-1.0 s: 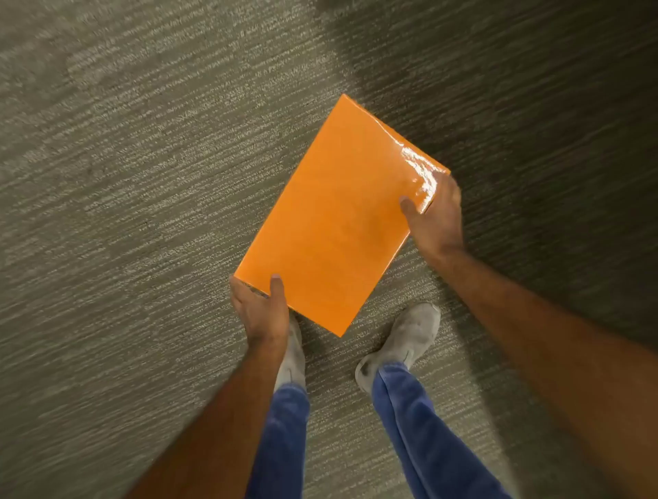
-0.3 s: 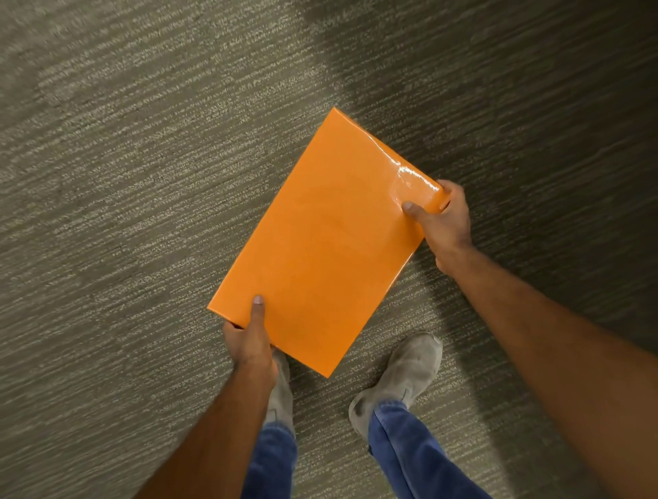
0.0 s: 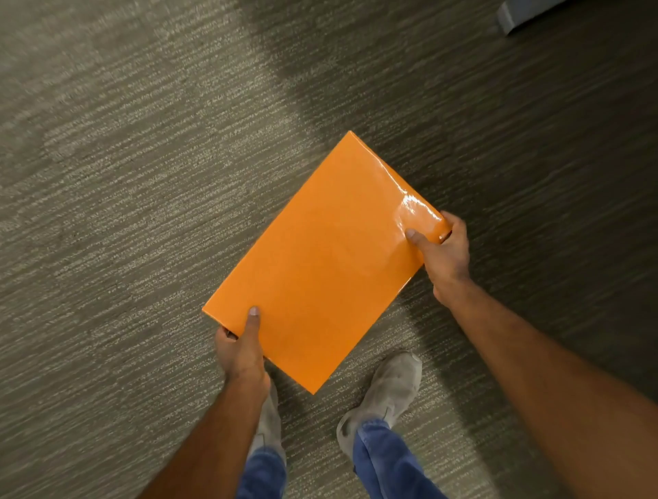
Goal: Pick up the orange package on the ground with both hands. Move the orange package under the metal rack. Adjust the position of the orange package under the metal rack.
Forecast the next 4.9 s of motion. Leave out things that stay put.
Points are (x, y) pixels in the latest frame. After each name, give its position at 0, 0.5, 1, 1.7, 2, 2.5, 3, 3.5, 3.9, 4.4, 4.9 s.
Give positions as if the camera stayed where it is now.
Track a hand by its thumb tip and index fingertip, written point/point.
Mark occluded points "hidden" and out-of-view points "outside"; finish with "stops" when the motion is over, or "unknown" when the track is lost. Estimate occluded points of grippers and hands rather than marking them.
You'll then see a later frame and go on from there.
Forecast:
orange wrapped package: (329, 263) (436, 220) (518, 137) (549, 102) (544, 95) (540, 101) (544, 100) (556, 89) stops
left hand: (255, 305)/(241, 311) (342, 242)/(322, 235) (417, 153)/(380, 154) (471, 112)/(441, 109) (472, 104)/(442, 102) (473, 112)/(446, 105) (473, 114)/(439, 110) (492, 120)/(445, 114) (523, 131)/(478, 119) (514, 110)/(458, 86) (509, 103)/(450, 119)
right hand: (407, 231)/(441, 213) (551, 200)/(585, 192) (638, 135)/outside (644, 99)/outside (630, 94)/(650, 94) (620, 107)/(644, 101) (623, 104)/outside (612, 123)/outside (608, 143)/(653, 137) (618, 99)/outside (628, 82)/outside

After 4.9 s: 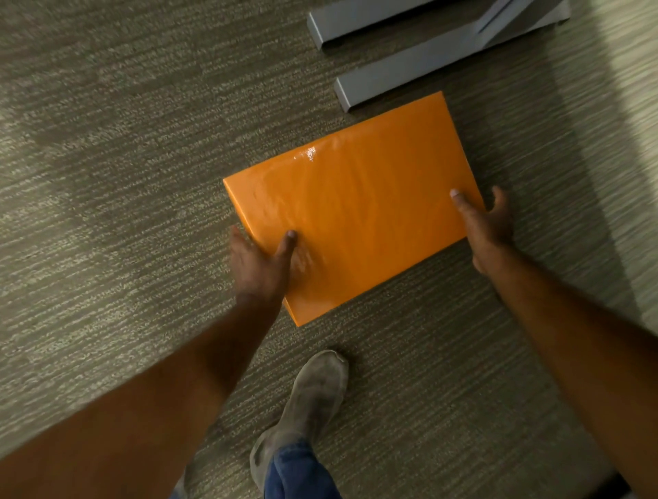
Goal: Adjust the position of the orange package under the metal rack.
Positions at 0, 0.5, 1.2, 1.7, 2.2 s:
orange wrapped package: (362, 204) (368, 194) (400, 156) (397, 155) (395, 154)
left hand: (299, 224)/(249, 225) (306, 216)/(266, 210) (337, 177)/(300, 164) (337, 176)/(300, 162) (331, 175)/(297, 161)
right hand: (454, 191)/(494, 185) (459, 178)/(480, 177) (489, 142)/(501, 143) (483, 143)/(510, 141) (480, 142)/(507, 139)

